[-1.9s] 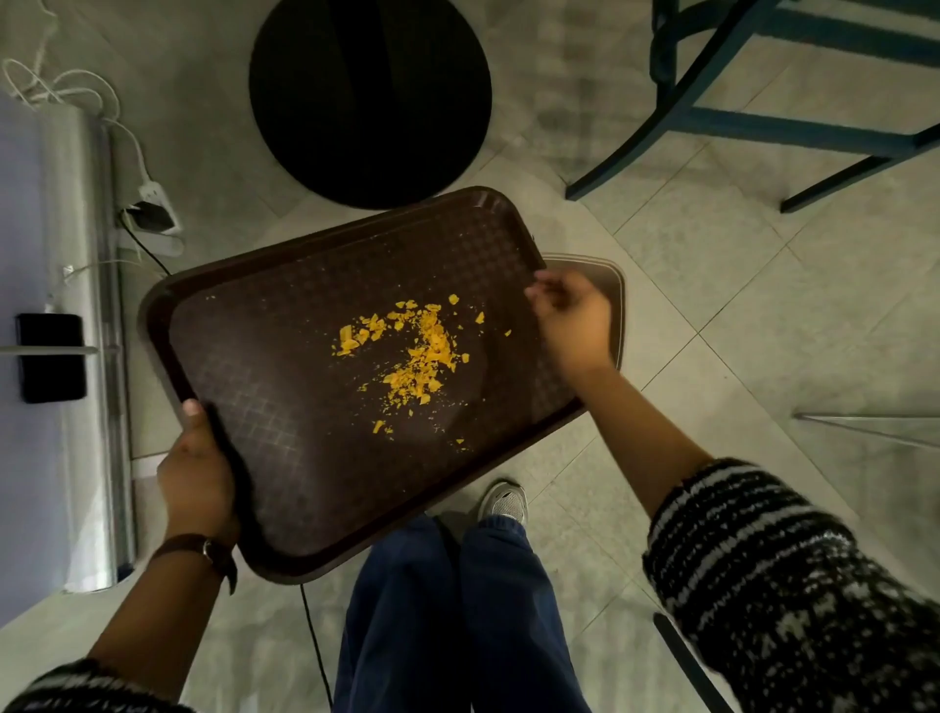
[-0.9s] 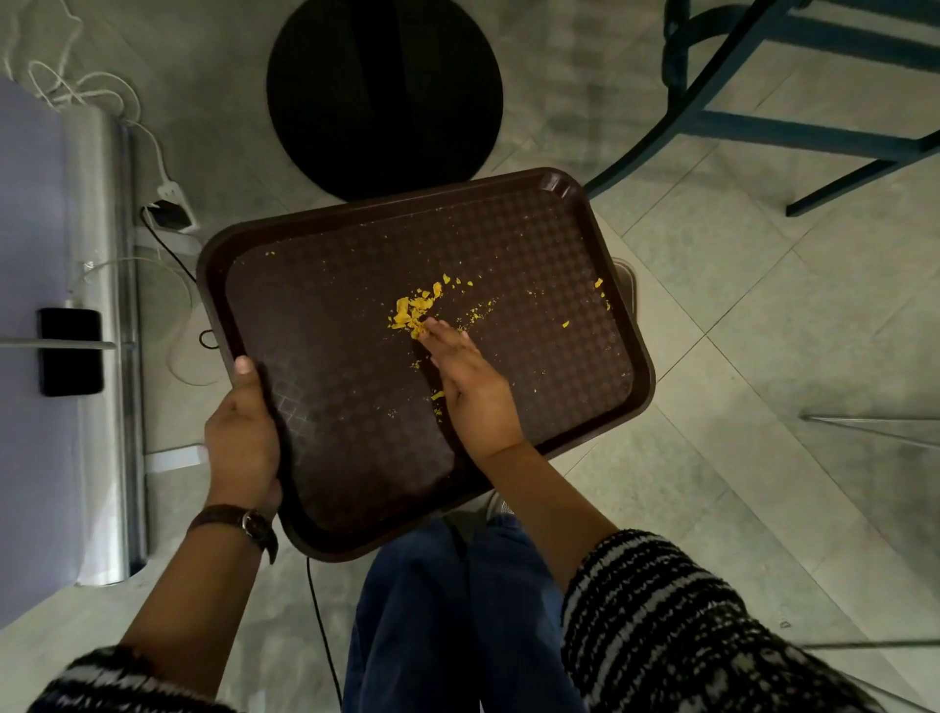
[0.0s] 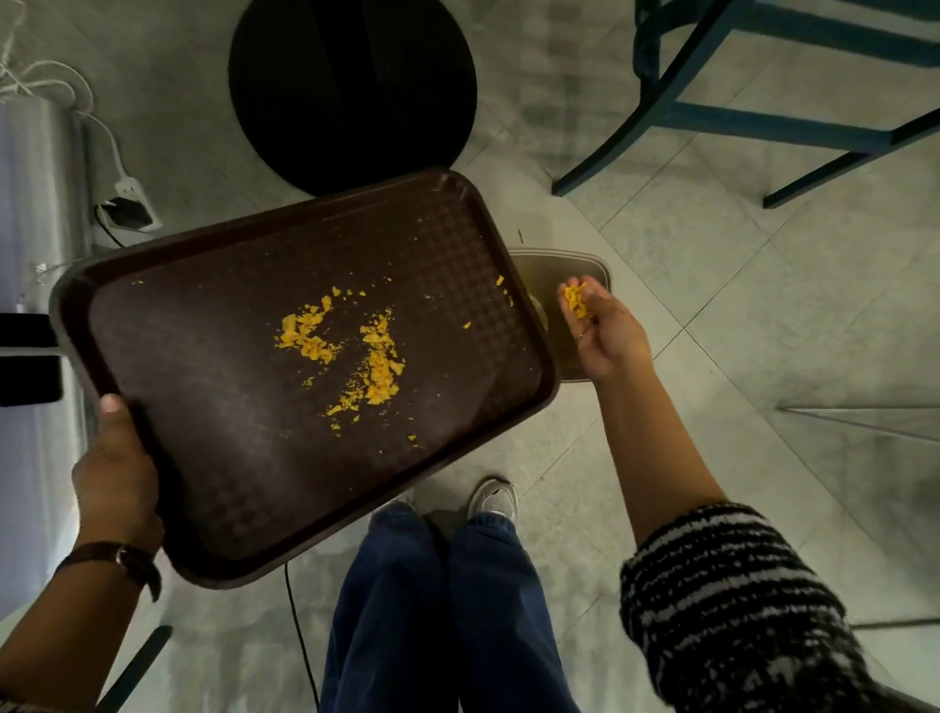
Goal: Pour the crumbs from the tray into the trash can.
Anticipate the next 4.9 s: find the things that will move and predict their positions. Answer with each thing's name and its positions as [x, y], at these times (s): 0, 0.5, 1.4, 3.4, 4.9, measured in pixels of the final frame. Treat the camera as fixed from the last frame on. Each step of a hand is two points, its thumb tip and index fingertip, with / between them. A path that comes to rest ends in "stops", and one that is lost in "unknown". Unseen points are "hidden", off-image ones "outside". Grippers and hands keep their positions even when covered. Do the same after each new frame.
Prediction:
brown plastic tray: [305, 375] [309, 383] [397, 360] [308, 391] [585, 356]
yellow crumbs: [350, 353] [351, 367] [425, 324] [368, 354] hidden
left hand: [99, 395]/[142, 415] [104, 402]/[146, 435] [213, 397]/[259, 418] [140, 443]/[179, 452] [647, 456]/[577, 444]
right hand: [579, 294]/[572, 280] [564, 287]/[565, 282] [381, 320]/[448, 282] [554, 299]/[554, 275] [637, 539]/[615, 440]

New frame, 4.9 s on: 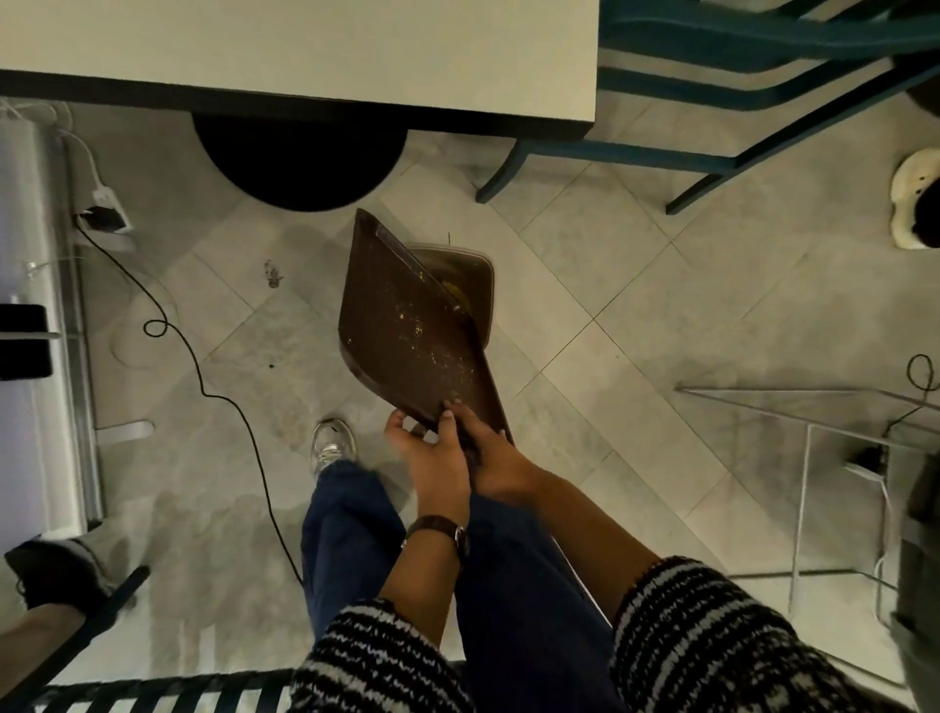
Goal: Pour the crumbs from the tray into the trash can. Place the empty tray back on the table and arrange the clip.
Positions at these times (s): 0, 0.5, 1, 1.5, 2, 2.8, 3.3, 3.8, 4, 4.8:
brown plastic tray: [416, 341] [437, 350] [439, 336] [447, 341] [413, 398] hidden hidden outside outside outside
left hand: [444, 409]/[405, 402] [391, 364]/[388, 301] [421, 342]/[399, 289] [447, 347]/[415, 309] [378, 443]/[379, 393] unknown
right hand: [448, 469]/[444, 401] [484, 449]/[461, 401] [496, 442]/[468, 396] [507, 438]/[486, 413] [495, 476]/[469, 426] unknown

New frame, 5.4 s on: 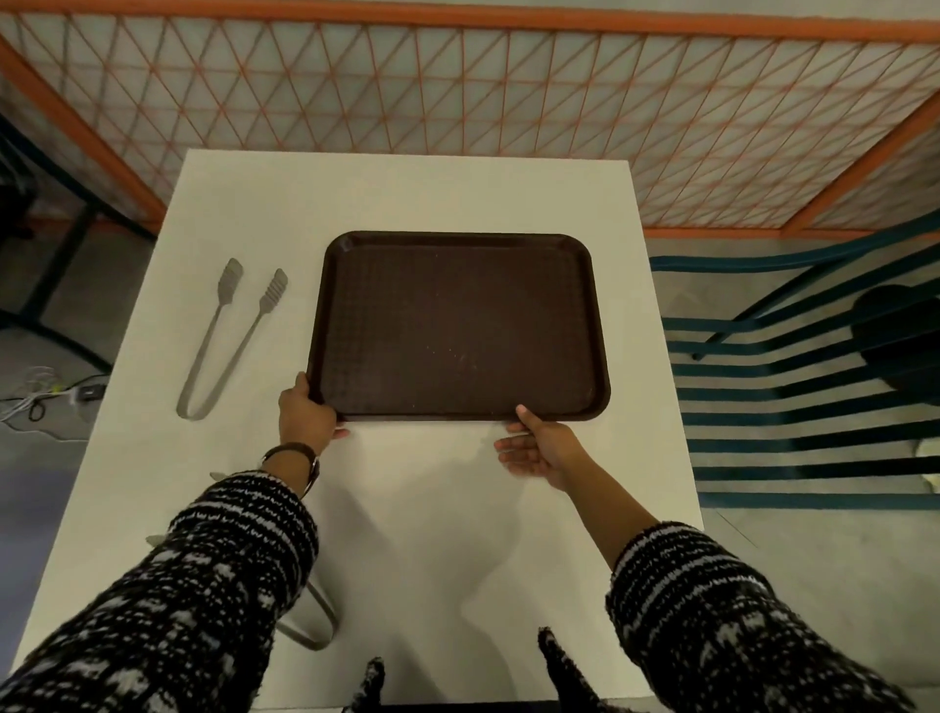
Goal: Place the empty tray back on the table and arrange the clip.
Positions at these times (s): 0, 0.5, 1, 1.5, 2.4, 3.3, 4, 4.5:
metal tongs with slotted tips: [228, 341] [228, 341] [228, 341] [228, 341] [229, 338] [309, 315] [403, 315] [402, 310]
thin metal tongs: [286, 588] [286, 588] [286, 588] [230, 572] [371, 456] [493, 336] [514, 315] [511, 314]
left hand: [331, 406]/[330, 384] [333, 392]/[322, 370] [246, 496]/[258, 470] [120, 601]/[134, 570] [218, 406]/[201, 373] [328, 351]/[282, 336] [420, 349]/[380, 329] [402, 331]/[361, 314]
right hand: [516, 407]/[506, 434] [519, 394]/[507, 424] [380, 502]/[404, 507] [229, 635]/[265, 521] [357, 497]/[403, 423] [475, 366]/[520, 312] [490, 341]/[533, 297] [496, 326]/[540, 285]

